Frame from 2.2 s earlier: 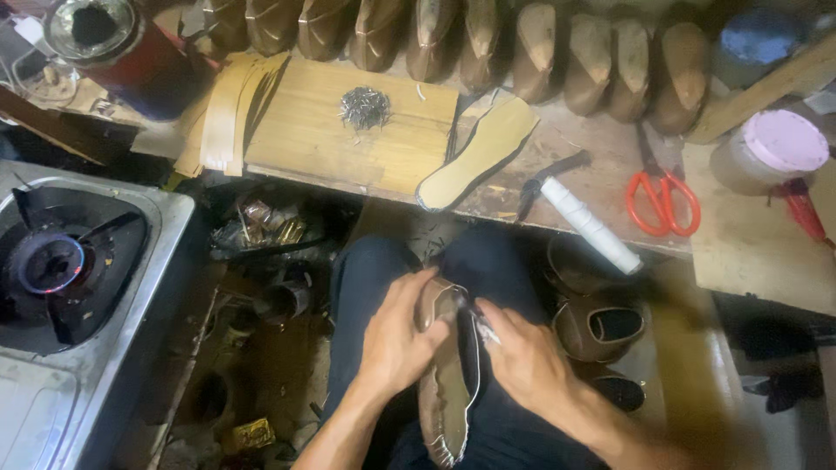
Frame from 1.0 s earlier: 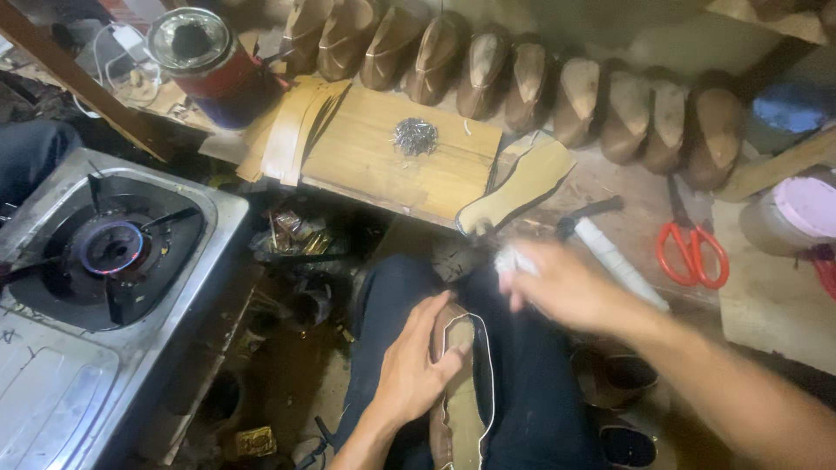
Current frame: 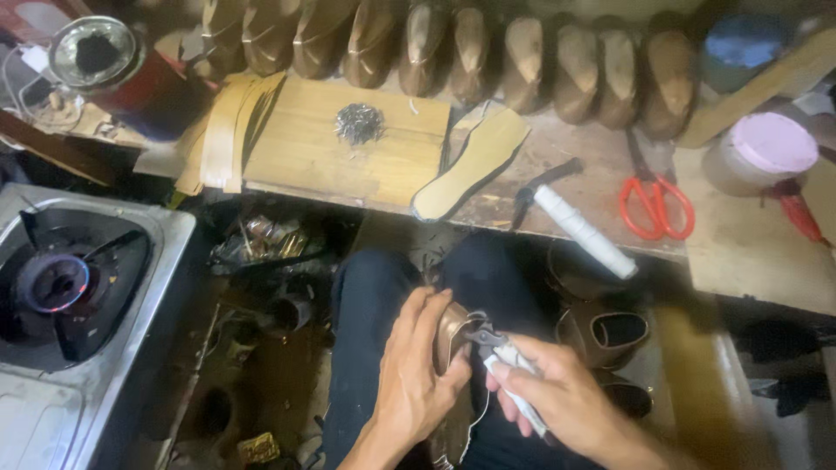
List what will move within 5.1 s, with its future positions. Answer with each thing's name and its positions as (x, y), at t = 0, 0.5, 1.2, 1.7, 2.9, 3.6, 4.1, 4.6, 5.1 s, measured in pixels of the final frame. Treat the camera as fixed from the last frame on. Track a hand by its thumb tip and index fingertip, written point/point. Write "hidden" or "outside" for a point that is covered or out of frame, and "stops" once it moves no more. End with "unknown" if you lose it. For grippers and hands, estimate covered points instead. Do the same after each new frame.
brown leather shoe on a wooden last: (456, 385) (465, 384) (476, 377) (471, 388) (451, 406) (458, 401) (494, 432) (523, 468) (446, 357)
lasting pliers with white-wrapped handles: (502, 356) (518, 362) (525, 360) (521, 363) (519, 407) (520, 405) (579, 414) (599, 419) (539, 368)
left hand: (460, 359)/(442, 296) (474, 369)/(458, 298) (486, 377)/(471, 300) (469, 362)/(458, 297) (434, 351)/(457, 336) (451, 337)/(458, 326) (486, 457)/(474, 395) outside/(492, 449) (426, 453)/(418, 363)
right hand: (498, 371)/(494, 388) (528, 382)/(504, 370) (541, 388)/(511, 376) (539, 387)/(510, 351) (516, 418)/(489, 413) (511, 417)/(517, 434) (573, 439)/(551, 407) (608, 458)/(571, 408) (535, 367)/(515, 355)

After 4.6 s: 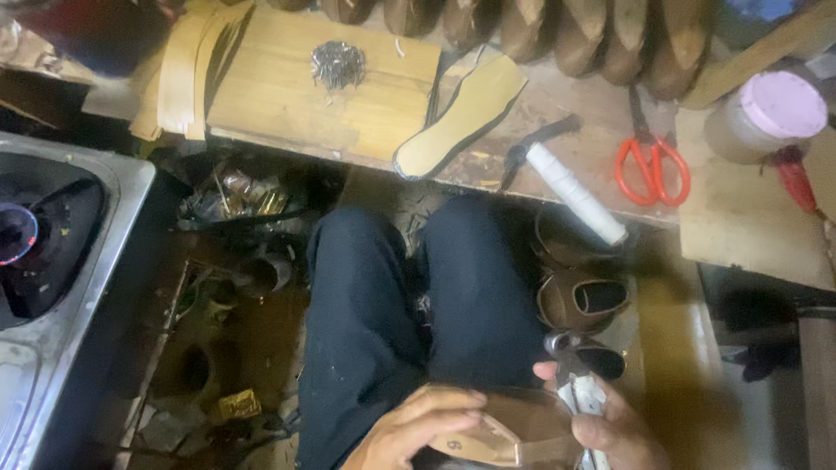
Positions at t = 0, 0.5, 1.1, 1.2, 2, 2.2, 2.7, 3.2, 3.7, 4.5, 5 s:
brown leather shoe on a wooden last: (503, 433) (429, 323) outside outside outside outside (394, 271) (410, 263) (413, 265) (421, 263) (421, 262)
lasting pliers with white-wrapped handles: (580, 385) (523, 336) (493, 327) (493, 329) (482, 334) (482, 335) (451, 355) (435, 326) (425, 317) (418, 318) (432, 333)
left hand: (457, 463)/(472, 415) (406, 418)/(401, 329) (16, 251)/outside outside outside outside (349, 333)/(335, 269) (372, 313)/(374, 273) (369, 307)/(377, 269) (381, 314)/(385, 275) (396, 298)/(404, 258)
right hand: (586, 422)/(553, 374) (520, 334)/(500, 322) (477, 338)/(477, 316) (476, 341)/(477, 319) (463, 347)/(470, 321) (463, 346)/(470, 326) (456, 377)/(441, 355) (433, 347)/(419, 322) (435, 334)/(418, 291) (455, 347)/(430, 295) (428, 344)/(419, 322)

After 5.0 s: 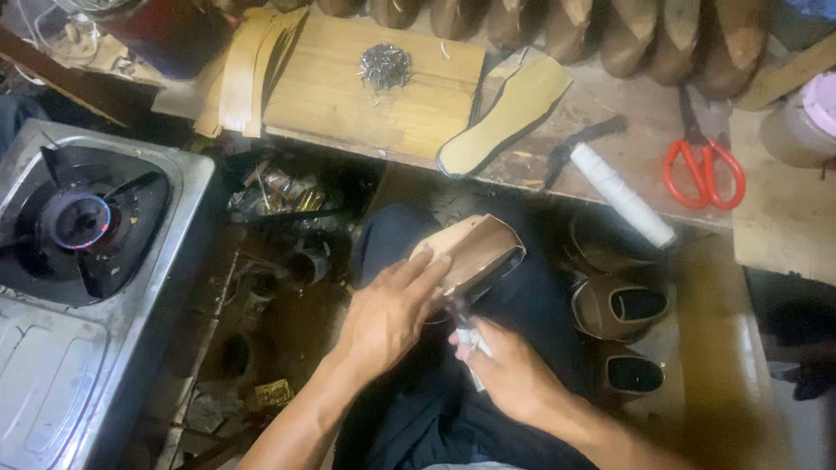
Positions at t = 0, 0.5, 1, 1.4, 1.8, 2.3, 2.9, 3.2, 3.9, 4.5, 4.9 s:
brown leather shoe on a wooden last: (460, 262) (464, 262) (473, 257) (477, 257) (484, 259) (483, 260) (477, 268) (473, 264) (451, 279) (461, 275) (458, 274)
lasting pliers with white-wrapped handles: (468, 334) (471, 313) (498, 304) (507, 312) (527, 297) (517, 295) (510, 286) (520, 290) (481, 335) (457, 355) (454, 338)
left hand: (435, 297)/(443, 258) (438, 292)/(450, 251) (448, 285)/(459, 243) (461, 283)/(464, 241) (452, 302)/(473, 248) (460, 293)/(472, 246) (466, 282)/(466, 233) (462, 285)/(467, 229) (410, 333)/(405, 269) (419, 342)/(418, 284) (419, 327)/(418, 271)
right hand: (464, 345)/(455, 323) (494, 335)/(479, 289) (496, 320)/(486, 284) (506, 327)/(498, 314) (525, 317)/(513, 306) (531, 326)/(526, 291) (511, 301)/(517, 295) (504, 300)/(512, 298) (483, 350)/(477, 351) (462, 370)/(448, 356) (459, 349)/(452, 315)

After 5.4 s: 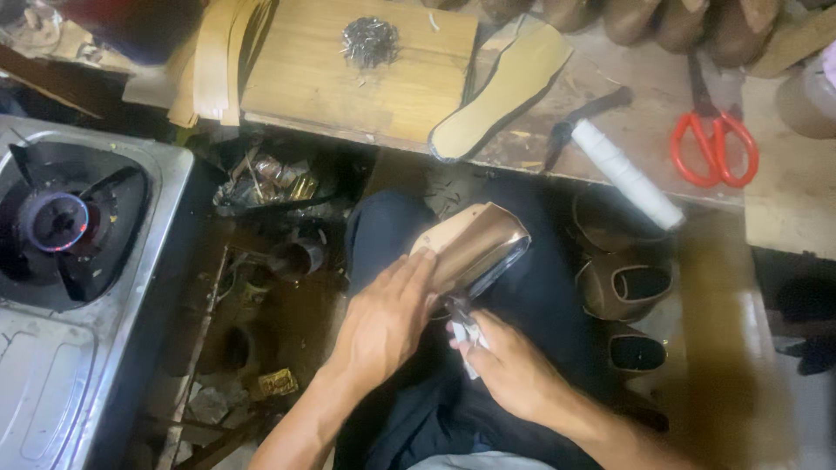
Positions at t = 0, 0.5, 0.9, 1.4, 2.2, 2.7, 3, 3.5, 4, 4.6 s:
lasting pliers with white-wrapped handles: (466, 332) (465, 320) (501, 332) (471, 296) (491, 284) (486, 344) (449, 321) (482, 350) (461, 370) (497, 341)
left hand: (430, 299)/(427, 253) (437, 286)/(431, 267) (432, 302)/(427, 250) (427, 301)/(424, 242) (429, 304)/(425, 245) (427, 315)/(425, 244) (415, 322)/(425, 245) (428, 315)/(427, 241) (484, 257)/(483, 196) (417, 298)/(419, 242)
right hand: (462, 344)/(455, 328) (468, 330)/(467, 318) (482, 335)/(480, 298) (472, 314)/(488, 311) (497, 303)/(505, 292) (486, 347)/(486, 319) (457, 337)/(465, 323) (463, 344)/(474, 327) (466, 383)/(472, 373) (490, 357)/(487, 351)

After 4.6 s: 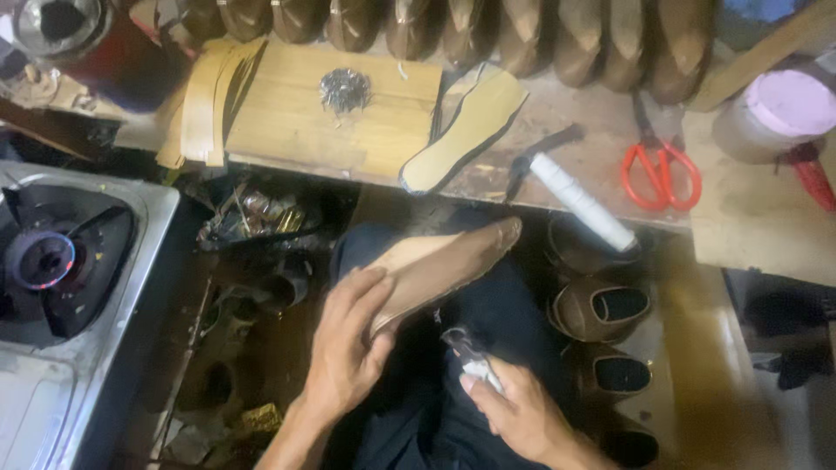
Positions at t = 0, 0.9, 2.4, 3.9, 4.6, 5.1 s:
lasting pliers with white-wrapped handles: (474, 364) (461, 336) (485, 320) (495, 303) (494, 303) (539, 304)
left hand: (392, 323)/(392, 271) (407, 319)/(419, 279) (424, 311)/(442, 263) (433, 298)/(444, 244) (449, 288)/(447, 235) (442, 294)/(446, 234)
right hand: (468, 380)/(466, 375) (466, 353)/(459, 313) (478, 334)/(470, 326) (510, 321)/(496, 281) (514, 329)/(507, 299) (538, 317)/(538, 287)

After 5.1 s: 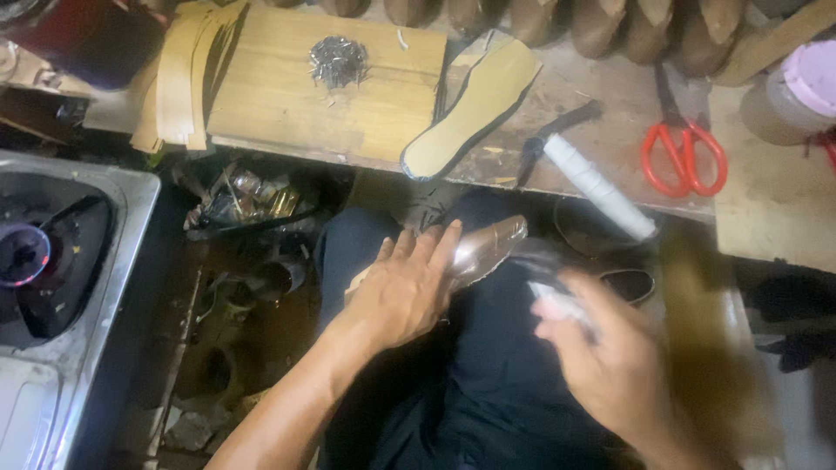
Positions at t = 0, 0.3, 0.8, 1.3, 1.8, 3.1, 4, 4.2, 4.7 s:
brown leather shoe on a wooden last: (452, 258) (453, 256) (452, 256) (443, 253) (435, 254) (441, 249) (437, 247) (428, 255) (462, 341)
lasting pliers with white-wrapped handles: (551, 295) (509, 302) (524, 280) (490, 273) (444, 338) (466, 287) (501, 255) (522, 246) (527, 234)
left hand: (446, 282)/(451, 219) (446, 277)/(448, 213) (443, 277)/(447, 211) (399, 300)/(405, 231) (374, 311)/(378, 269) (376, 293)/(388, 277) (398, 320)/(378, 244) (397, 323)/(370, 252) (430, 385)/(426, 310)
right hand: (550, 309)/(550, 277) (506, 315)/(509, 301) (508, 285)/(512, 280) (491, 288)/(502, 291) (455, 347)/(441, 319) (463, 302)/(477, 302) (495, 267)/(506, 270) (513, 258)/(514, 262) (514, 240)/(504, 245)

